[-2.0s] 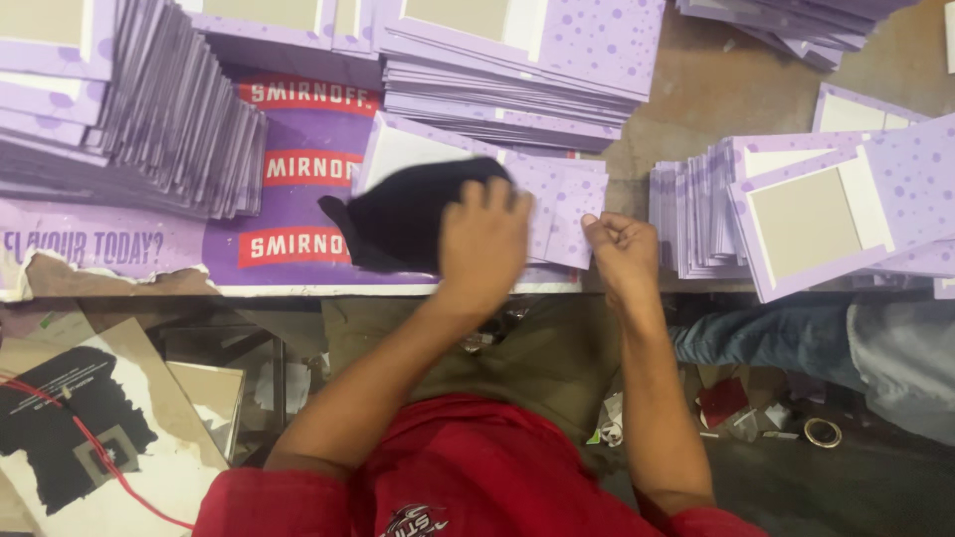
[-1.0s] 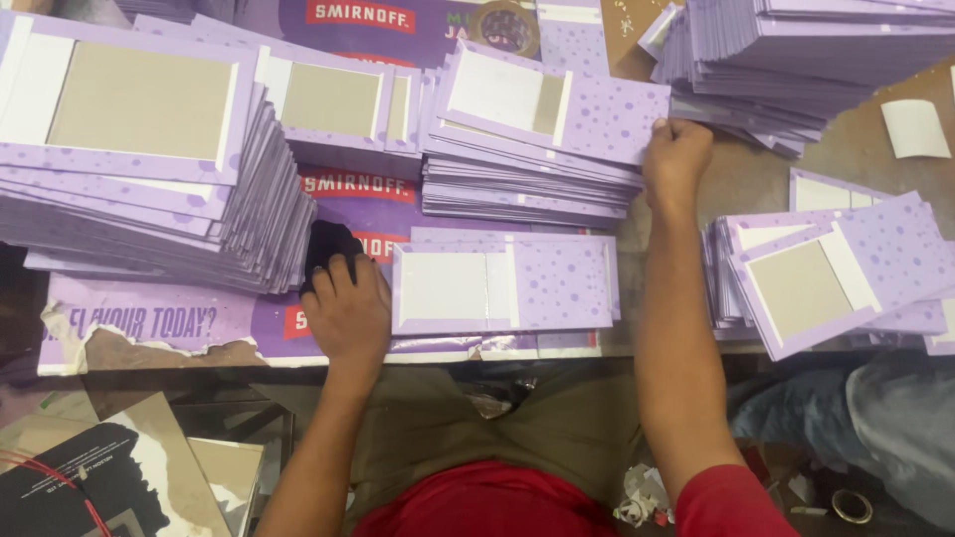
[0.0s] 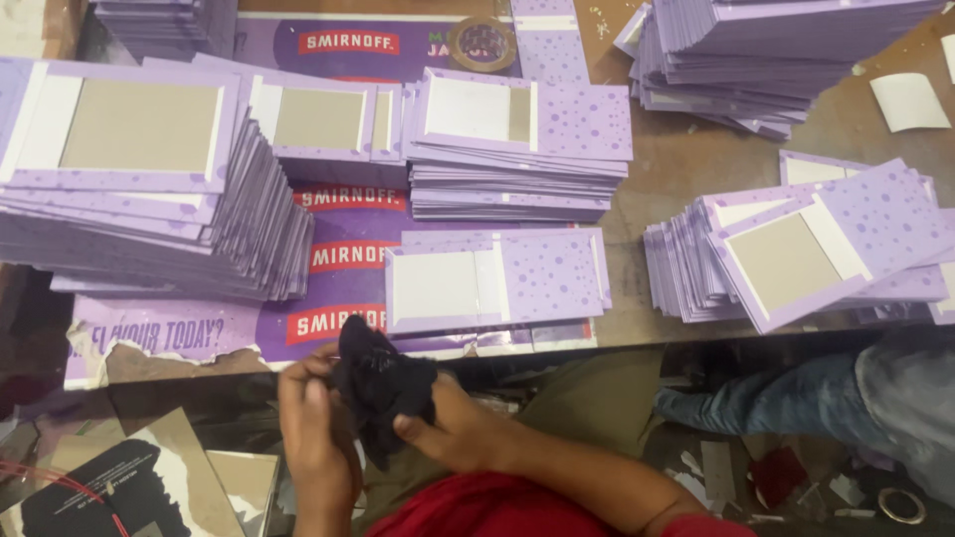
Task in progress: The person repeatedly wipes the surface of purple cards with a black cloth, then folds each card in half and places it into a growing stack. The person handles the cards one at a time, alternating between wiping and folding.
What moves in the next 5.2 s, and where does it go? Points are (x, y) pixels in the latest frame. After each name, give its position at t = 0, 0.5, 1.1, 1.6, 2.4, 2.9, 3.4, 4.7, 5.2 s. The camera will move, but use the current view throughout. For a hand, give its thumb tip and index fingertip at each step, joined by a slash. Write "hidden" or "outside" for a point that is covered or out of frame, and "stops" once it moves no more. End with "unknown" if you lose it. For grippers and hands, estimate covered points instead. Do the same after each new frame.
black cloth: (384, 388) (374, 428) (441, 443) (400, 459) (442, 380) (483, 317) (510, 320) (502, 305) (381, 328)
left hand: (330, 388)/(335, 359) (291, 413)/(316, 391) (410, 490)/(393, 455) (357, 500)/(344, 477) (437, 362)/(414, 324) (570, 288)/(554, 231) (606, 320)/(616, 283) (593, 312)/(599, 280) (442, 350)/(463, 320)
right hand: (390, 421)/(376, 387) (443, 437)/(418, 411) (496, 432)/(466, 408) (473, 419)/(459, 376) (543, 331)/(551, 311) (573, 325)/(593, 284) (588, 330)/(601, 314) (588, 330)/(607, 331) (590, 332)/(596, 303)

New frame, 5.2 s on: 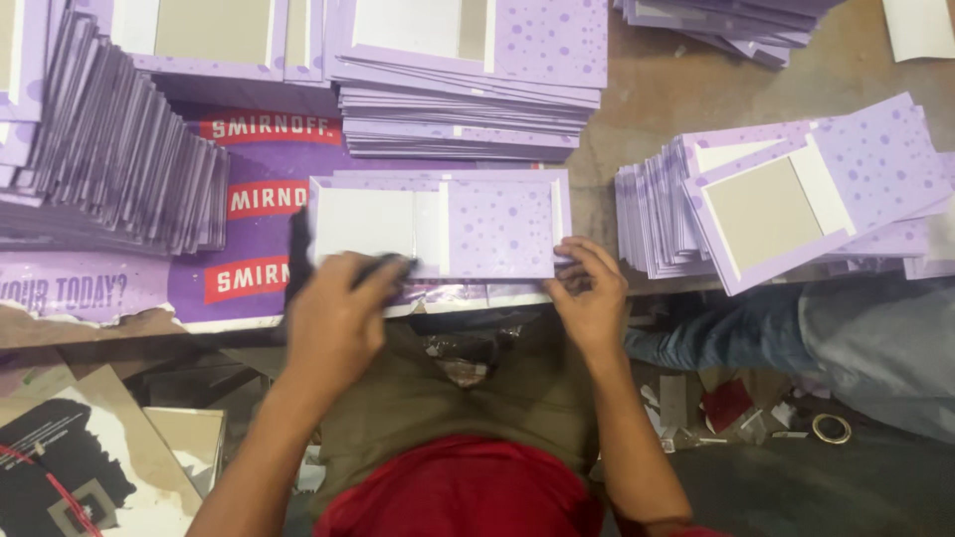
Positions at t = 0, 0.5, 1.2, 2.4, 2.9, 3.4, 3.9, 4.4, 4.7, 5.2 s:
black cloth: (303, 268) (197, 258) stops
purple dotted card with white panel: (436, 227) (433, 213) (437, 221) (449, 210) (428, 209) (444, 216) stops
left hand: (368, 298)/(393, 265) (372, 222)/(334, 183) (388, 232)/(299, 188) (386, 200)/(362, 161) (315, 205)/(359, 188) (327, 212)/(349, 191) (497, 253)/(496, 191) stops
right hand: (547, 280)/(556, 249) (549, 272)/(549, 244) (525, 254)/(563, 226) (520, 244)/(560, 217) (520, 245)/(555, 211) (552, 214)/(568, 195) (522, 207)/(550, 203) (526, 225)/(557, 209) (523, 222)/(555, 198) (517, 246)/(563, 207)

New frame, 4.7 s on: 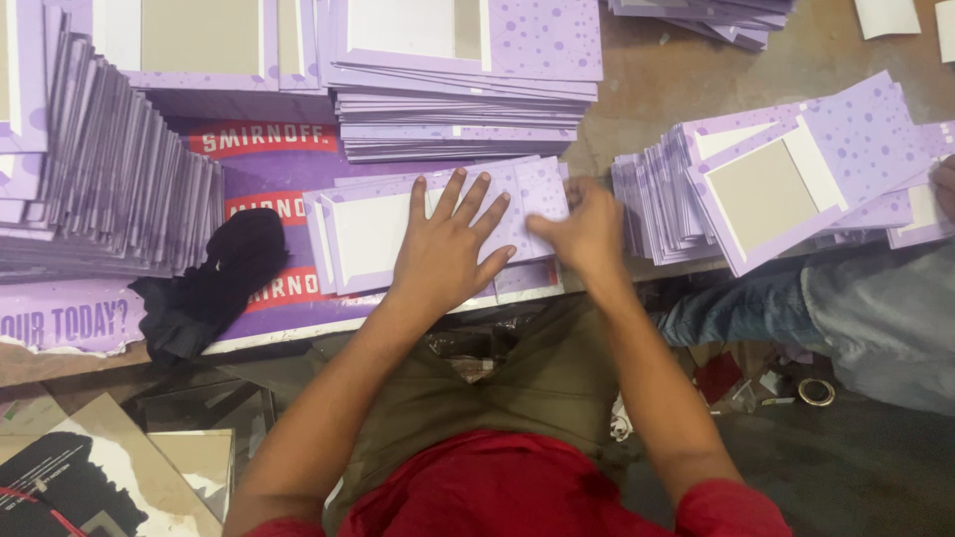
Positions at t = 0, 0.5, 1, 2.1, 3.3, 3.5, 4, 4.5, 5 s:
black cloth: (212, 283) (212, 283) (212, 283) (212, 283) (212, 283) (212, 283) (204, 291) (503, 232) (283, 263)
purple dotted card with white panel: (448, 225) (450, 225) (449, 225) (457, 228) (476, 214) (486, 217) (443, 223) (448, 228) (472, 223)
left hand: (510, 253)/(504, 196) (509, 250)/(500, 195) (509, 252)/(501, 197) (462, 214)/(445, 184) (410, 247)/(355, 168) (376, 249)/(361, 238) (282, 271)/(229, 232) (570, 223)/(580, 171) (274, 245)/(253, 208)
right hand: (530, 219)/(559, 191) (526, 243)/(567, 199) (515, 179)/(548, 164) (531, 216)/(532, 196) (556, 215)/(538, 184) (617, 211)/(566, 173) (527, 213)/(545, 176) (559, 201)/(553, 184) (591, 196)/(586, 175)

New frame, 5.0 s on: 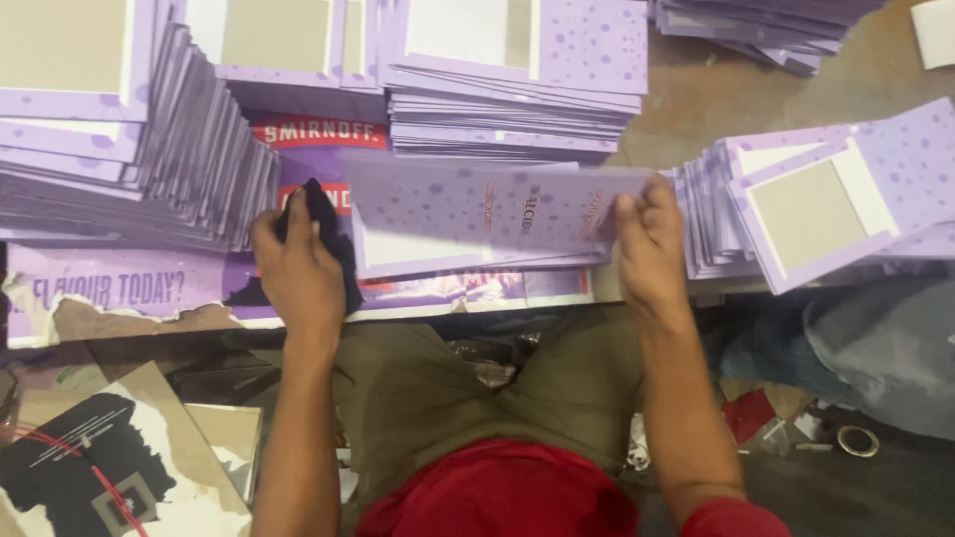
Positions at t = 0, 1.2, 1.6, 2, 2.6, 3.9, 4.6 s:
black cloth: (321, 242) (322, 211) (295, 239) (296, 237) (336, 254) (423, 266) (433, 264)
purple dotted card with white panel: (500, 213) (476, 221) outside (509, 41) stops
purple dotted card with white panel: (443, 217) (443, 217) (443, 217) (443, 217) (461, 207) (461, 218) (480, 222)
left hand: (314, 223)/(299, 187) (312, 183)/(302, 195) (305, 236)/(289, 214) (305, 232)/(289, 207) (379, 240)/(323, 200) (485, 258)/(488, 234) (487, 266)/(482, 232)
right hand: (619, 195)/(615, 174) (588, 253)/(603, 216) (633, 88)/(646, 54) (634, 58)/(659, 24) (544, 202)/(586, 174) (544, 238)/(550, 230) (494, 252)/(505, 219)

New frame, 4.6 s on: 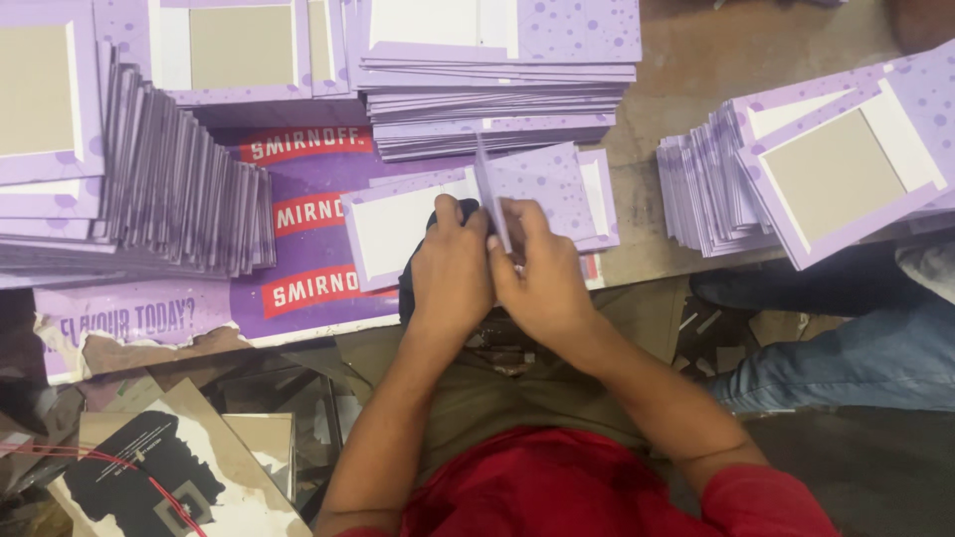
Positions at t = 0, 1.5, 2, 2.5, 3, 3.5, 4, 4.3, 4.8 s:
black cloth: (436, 261) (444, 238) (319, 276) (309, 269) (330, 269) stops
purple dotted card with white panel: (470, 221) (492, 184) (499, 48) (486, 13) stops
left hand: (494, 256)/(487, 221) (425, 185)/(412, 156) (325, 254)/(301, 218) (310, 247)/(290, 212) (376, 243)/(324, 211) (380, 233)/(331, 201) (378, 237)/(330, 206) (379, 240)/(332, 207) (373, 236)/(321, 210)
right hand: (498, 242)/(508, 207) (604, 190)/(592, 194) (664, 70)/(654, 65) (612, 21)/(629, 16) (523, 198)/(557, 155) (515, 211)/(565, 167) (509, 208)/(571, 148) (521, 195)/(557, 153) (537, 216)/(565, 163)

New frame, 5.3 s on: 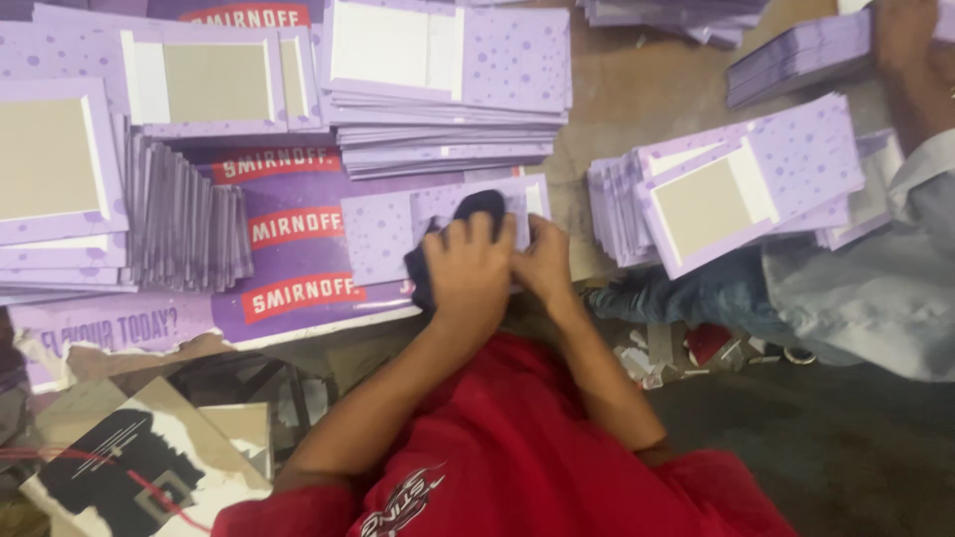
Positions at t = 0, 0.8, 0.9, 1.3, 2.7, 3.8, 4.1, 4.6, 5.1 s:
black cloth: (455, 243) (283, 267) (300, 276) (300, 276) (300, 276) (301, 259) (306, 258) (482, 188) (472, 210)
purple dotted card with grey panel: (448, 227) (456, 223) (452, 226) (450, 221) (444, 226) (461, 221) (446, 226) (437, 205) (426, 217)
left hand: (499, 251)/(503, 214) (340, 230)/(323, 208) (469, 241)/(463, 208) (480, 231)/(478, 191) (479, 243)/(472, 204) (347, 273)/(297, 245) (338, 292)/(314, 260) (504, 202)/(495, 192) (492, 218)/(488, 193)
right hand: (503, 234)/(519, 229) (525, 230)/(537, 212) (523, 231)/(536, 215) (526, 226)/(533, 217) (465, 241)/(467, 220) (538, 219)/(551, 205) (514, 225)/(527, 210) (530, 211)/(532, 222) (513, 225)/(508, 224)

